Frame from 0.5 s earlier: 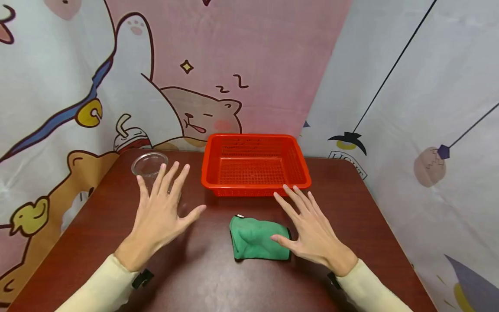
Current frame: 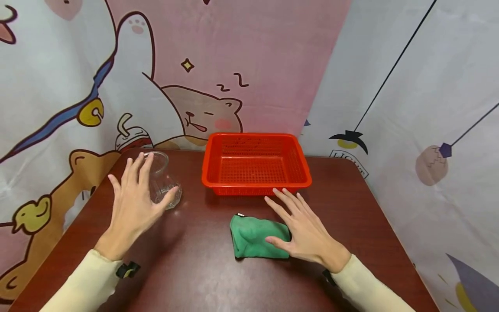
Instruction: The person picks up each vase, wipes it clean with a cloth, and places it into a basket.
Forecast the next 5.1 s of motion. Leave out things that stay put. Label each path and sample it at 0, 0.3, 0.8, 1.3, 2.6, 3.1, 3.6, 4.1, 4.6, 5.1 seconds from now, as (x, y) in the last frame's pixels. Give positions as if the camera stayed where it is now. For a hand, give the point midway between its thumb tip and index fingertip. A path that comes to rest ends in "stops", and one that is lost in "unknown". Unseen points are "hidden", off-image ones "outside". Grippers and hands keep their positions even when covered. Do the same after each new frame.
green cleaning cloth: (259, 237) (259, 237) (259, 237) (259, 237) (247, 231) (244, 230) (238, 231) (227, 217) (209, 201) (188, 190)
left hand: (169, 176) (158, 172) (154, 171) stops

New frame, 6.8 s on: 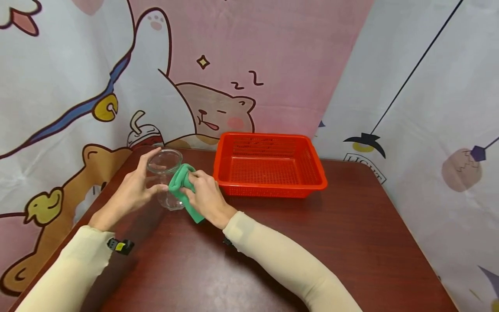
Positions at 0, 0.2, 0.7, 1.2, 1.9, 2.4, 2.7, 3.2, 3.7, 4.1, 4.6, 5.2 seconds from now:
green cleaning cloth: (185, 191) (186, 196) (189, 207) (192, 213) (192, 213) (190, 212) (187, 208) (182, 197) (182, 183) (183, 183) (184, 185) (186, 196)
right hand: (186, 184) (188, 189) (194, 204) (197, 211) (197, 205) (192, 205) (190, 200) (187, 183) (185, 171) (185, 173) (186, 175) (189, 188)

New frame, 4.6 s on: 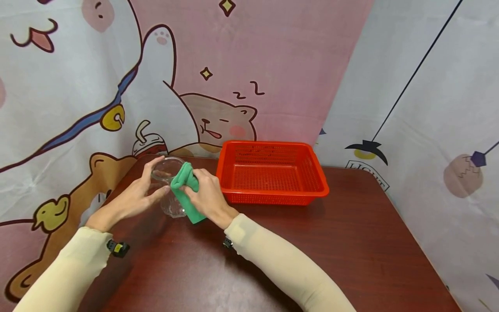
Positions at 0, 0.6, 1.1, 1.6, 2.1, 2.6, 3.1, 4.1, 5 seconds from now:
green cleaning cloth: (187, 191) (188, 202) (192, 211) (195, 215) (195, 215) (194, 215) (190, 207) (188, 185) (188, 187)
right hand: (189, 182) (192, 194) (196, 203) (198, 206) (199, 205) (198, 204) (194, 196) (189, 173) (188, 178)

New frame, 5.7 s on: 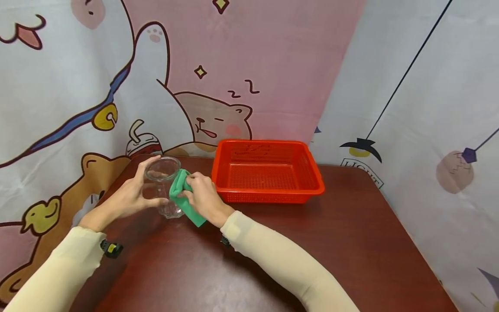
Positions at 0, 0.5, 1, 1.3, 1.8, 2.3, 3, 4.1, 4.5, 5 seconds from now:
green cleaning cloth: (185, 197) (187, 203) (190, 209) (191, 212) (193, 214) (193, 215) (192, 216) (189, 212) (185, 206) (182, 199)
right hand: (184, 191) (188, 198) (190, 204) (192, 209) (194, 211) (196, 214) (197, 210) (190, 202) (187, 195) (184, 187)

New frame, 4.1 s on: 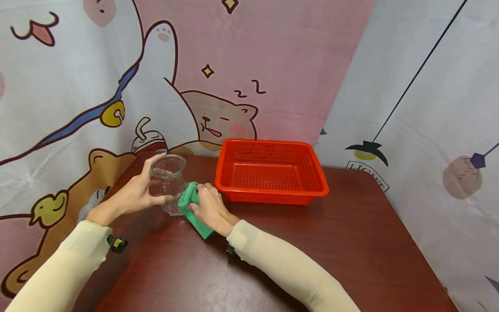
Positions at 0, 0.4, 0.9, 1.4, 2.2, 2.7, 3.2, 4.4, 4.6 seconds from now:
green cleaning cloth: (193, 210) (190, 204) (187, 196) (187, 187) (187, 186) (188, 187) (187, 188) (193, 205) (194, 207)
right hand: (195, 200) (192, 193) (189, 184) (189, 173) (189, 174) (188, 176) (189, 179) (195, 197) (197, 201)

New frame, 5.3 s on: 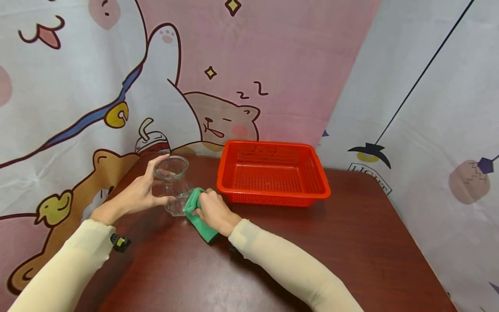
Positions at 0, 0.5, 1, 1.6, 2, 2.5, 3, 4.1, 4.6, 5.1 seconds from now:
green cleaning cloth: (198, 215) (198, 215) (198, 215) (198, 215) (197, 212) (193, 204) (189, 197) (194, 183) (194, 183) (200, 184)
right hand: (200, 211) (201, 210) (200, 209) (199, 209) (198, 204) (195, 197) (190, 187) (194, 169) (195, 170) (201, 171)

